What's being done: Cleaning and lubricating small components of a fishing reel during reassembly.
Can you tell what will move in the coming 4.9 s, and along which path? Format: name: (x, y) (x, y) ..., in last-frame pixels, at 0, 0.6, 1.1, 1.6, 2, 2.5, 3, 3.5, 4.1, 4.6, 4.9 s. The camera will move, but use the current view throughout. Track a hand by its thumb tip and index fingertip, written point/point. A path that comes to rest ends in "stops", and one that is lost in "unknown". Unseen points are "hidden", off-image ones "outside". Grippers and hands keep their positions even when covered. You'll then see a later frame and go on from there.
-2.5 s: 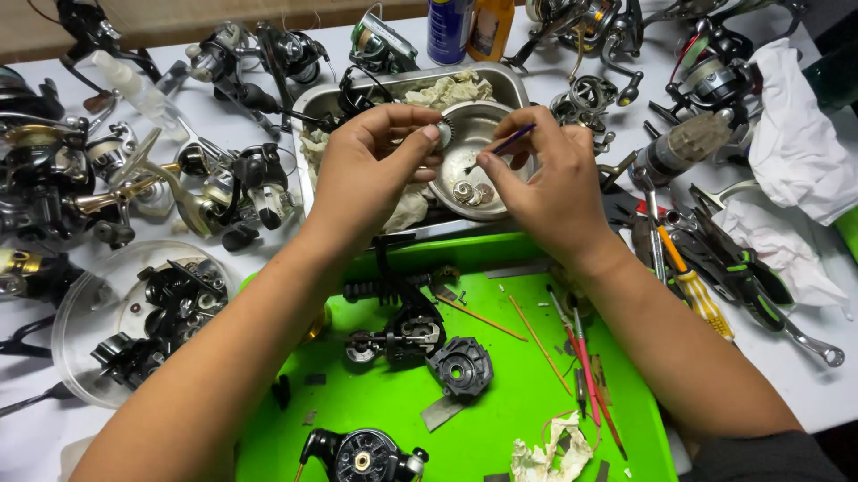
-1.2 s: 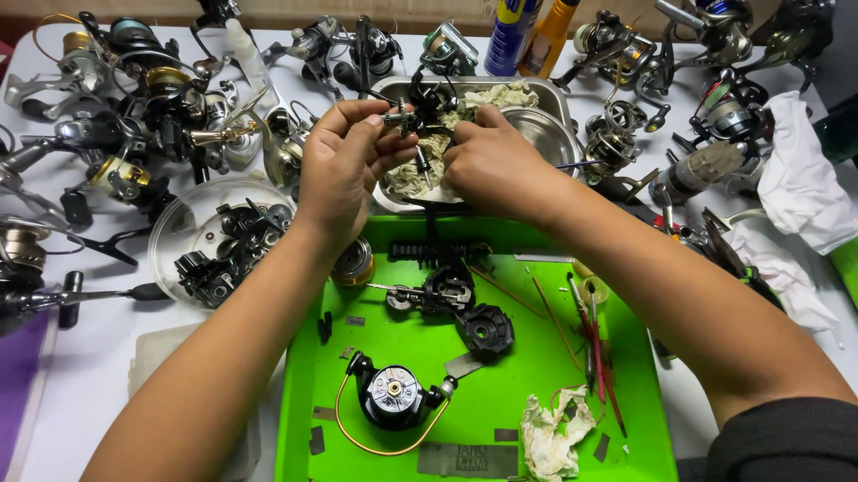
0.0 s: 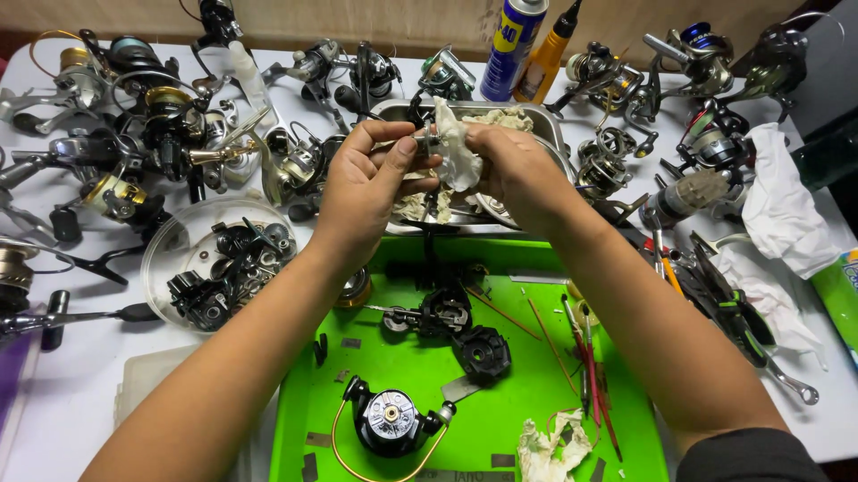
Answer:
small grey metal gear with shaft: (429, 139) (432, 149) (427, 156) (413, 153) (412, 154) (440, 175) (419, 159) (414, 158) (395, 141) (426, 153) (432, 164)
white cleaning tissue: (456, 150) (453, 156) (460, 157) (439, 184) (469, 142) (471, 204) (456, 185) (459, 176) (455, 154) (446, 147) (445, 149)
left hand: (410, 140)/(412, 130) (419, 159)/(420, 148) (412, 161)/(416, 151) (398, 151)/(404, 141) (397, 151)/(403, 143) (429, 168)/(435, 158) (405, 155)/(410, 143) (401, 151)/(407, 140) (380, 142)/(382, 132) (416, 160)/(411, 148) (433, 169)/(432, 152)
right hand: (461, 133)/(436, 131) (467, 141)/(456, 147) (482, 137)/(476, 130) (452, 173)/(445, 172) (518, 132)/(498, 122) (471, 140)/(467, 122) (483, 128)/(446, 138) (473, 162)/(457, 135) (503, 134)/(499, 104) (472, 161)/(451, 131) (461, 172)/(452, 145)

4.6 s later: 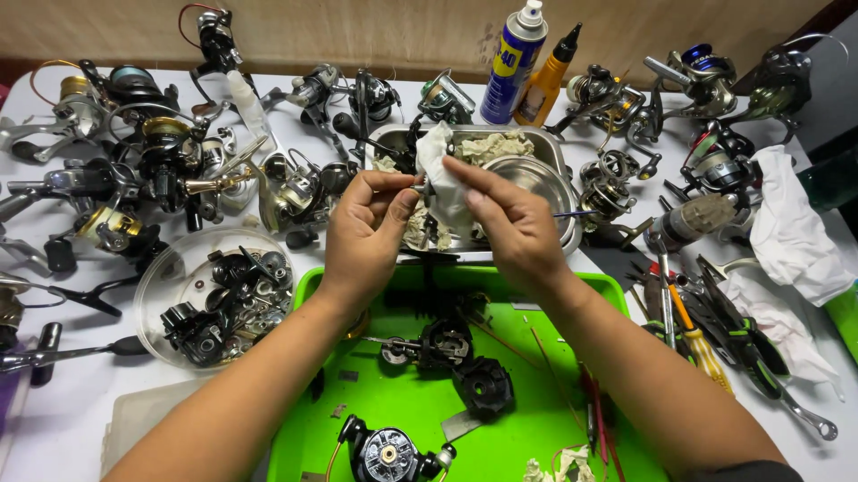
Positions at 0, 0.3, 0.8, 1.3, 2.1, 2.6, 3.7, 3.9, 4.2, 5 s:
small grey metal gear with shaft: (424, 185) (430, 196) (435, 195) (440, 201) (441, 207) (439, 214) (450, 192) (455, 186) (455, 184) (444, 190)
white cleaning tissue: (444, 181) (443, 182) (445, 197) (451, 214) (448, 208) (450, 235) (443, 219) (446, 231) (433, 220) (416, 206)
left hand: (413, 192)/(408, 180) (431, 201)/(430, 183) (426, 203)/(431, 190) (431, 205)/(432, 191) (429, 204)/(436, 216) (429, 207)/(418, 228) (423, 189)/(427, 175) (430, 212)/(449, 189) (411, 192)/(428, 172) (415, 189)/(420, 173)
right hand: (470, 195)/(449, 164) (460, 205)/(450, 179) (449, 206)/(446, 189) (460, 208)/(450, 192) (458, 213)/(452, 196) (454, 212)/(447, 200) (461, 185)/(453, 176) (460, 187)/(460, 151) (462, 190)/(462, 156) (461, 200)/(454, 164)

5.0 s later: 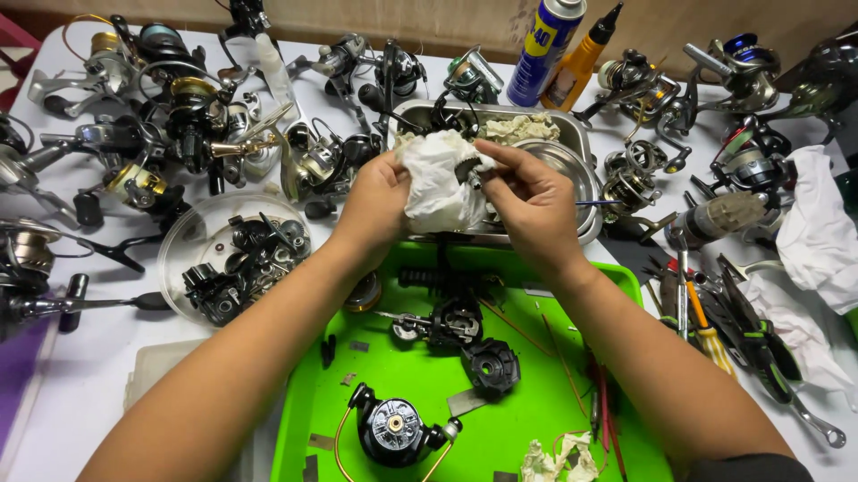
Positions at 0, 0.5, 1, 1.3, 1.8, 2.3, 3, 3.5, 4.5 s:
small grey metal gear with shaft: (468, 170) (457, 174) (458, 176) (454, 174) (453, 181) (455, 178) (463, 188) (458, 189) (447, 171)
left hand: (439, 167)/(445, 151) (442, 180)/(449, 173) (441, 180)/(449, 178) (441, 177)/(446, 180) (439, 174)/(446, 178) (452, 174)/(450, 182) (446, 184)/(456, 185) (450, 195)/(455, 178) (429, 174)/(439, 166)
right hand: (484, 181)/(481, 144) (471, 181)/(461, 163) (463, 180)/(462, 164) (459, 186)/(461, 164) (463, 187)/(460, 166) (470, 174)/(466, 166) (468, 177)/(462, 165) (467, 187)/(460, 172) (471, 180)/(477, 172)

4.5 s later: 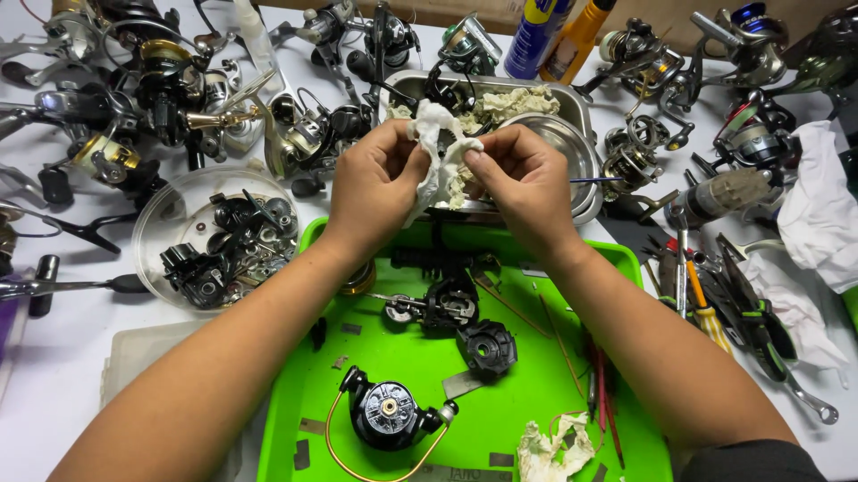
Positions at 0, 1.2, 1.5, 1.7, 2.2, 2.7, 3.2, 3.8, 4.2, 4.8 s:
small grey metal gear with shaft: (444, 143) (458, 160) (437, 145) (440, 142) (445, 150) (459, 162) (456, 170) (464, 145) (460, 146) (458, 149)
white cleaning tissue: (433, 150) (443, 166) (426, 150) (425, 148) (425, 154) (442, 171) (442, 178) (437, 159) (443, 176) (441, 172)
left hand: (425, 147)/(435, 139) (437, 157)/(447, 158) (424, 145)/(436, 150) (423, 142)/(435, 145) (421, 155)/(429, 163) (435, 159)/(443, 162) (432, 165)/(435, 174) (433, 143)/(438, 150) (440, 165)/(440, 164) (444, 160)/(449, 160)
right hand: (469, 154)/(475, 146) (465, 162)/(459, 157) (469, 156)/(464, 146) (466, 164)/(466, 150) (462, 158)/(464, 146) (467, 159)/(455, 157) (464, 160)/(454, 157) (483, 146)/(474, 141) (472, 148)/(467, 142) (465, 152)/(460, 150)

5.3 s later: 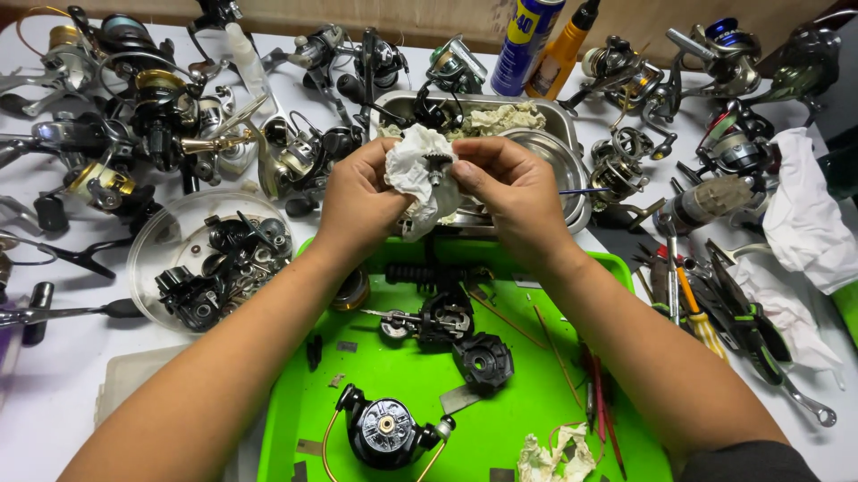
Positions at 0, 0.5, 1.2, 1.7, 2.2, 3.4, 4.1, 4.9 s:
small grey metal gear with shaft: (437, 163) (439, 164) (467, 154) (436, 157) (434, 155) (450, 172) (444, 178) (444, 176)
white cleaning tissue: (420, 177) (424, 191) (443, 160) (432, 153) (430, 148) (435, 164) (440, 170) (448, 183)
left hand: (424, 184)/(426, 154) (421, 171)/(430, 187) (422, 186)/(417, 155) (426, 177)/(434, 175) (422, 176)/(436, 161) (432, 186)/(422, 205) (428, 184)/(425, 202) (437, 195)/(423, 201)
right hand: (454, 164)/(455, 144) (447, 178)/(449, 153) (480, 160)/(482, 127) (458, 177)/(462, 149) (458, 174)/(463, 154) (442, 183)/(452, 179) (458, 180)/(452, 165) (461, 180)/(459, 173)

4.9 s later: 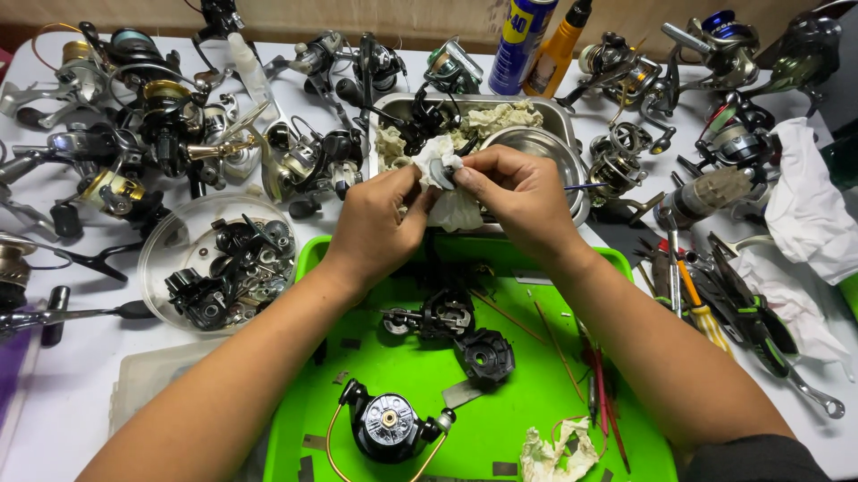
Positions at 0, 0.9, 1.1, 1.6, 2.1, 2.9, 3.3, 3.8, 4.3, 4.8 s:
white cleaning tissue: (445, 181) (435, 163) (428, 171) (436, 186) (437, 174) (433, 179) (434, 171) (433, 171) (429, 171) (437, 164)
left hand: (435, 193)/(420, 199) (432, 183)/(422, 199) (430, 183)/(421, 203) (428, 184)/(423, 211) (427, 185)/(419, 208) (429, 182)/(433, 179) (430, 183)/(434, 175) (424, 185)/(425, 191) (426, 177)/(428, 183) (436, 182)/(430, 179)
right hand: (458, 177)/(456, 171) (454, 173)/(446, 166) (444, 185)/(435, 164) (439, 204)/(441, 173) (447, 194)/(452, 164) (443, 184)/(441, 156) (450, 178)/(446, 155) (457, 170)/(442, 154) (453, 182)/(442, 156) (452, 177)/(448, 160)

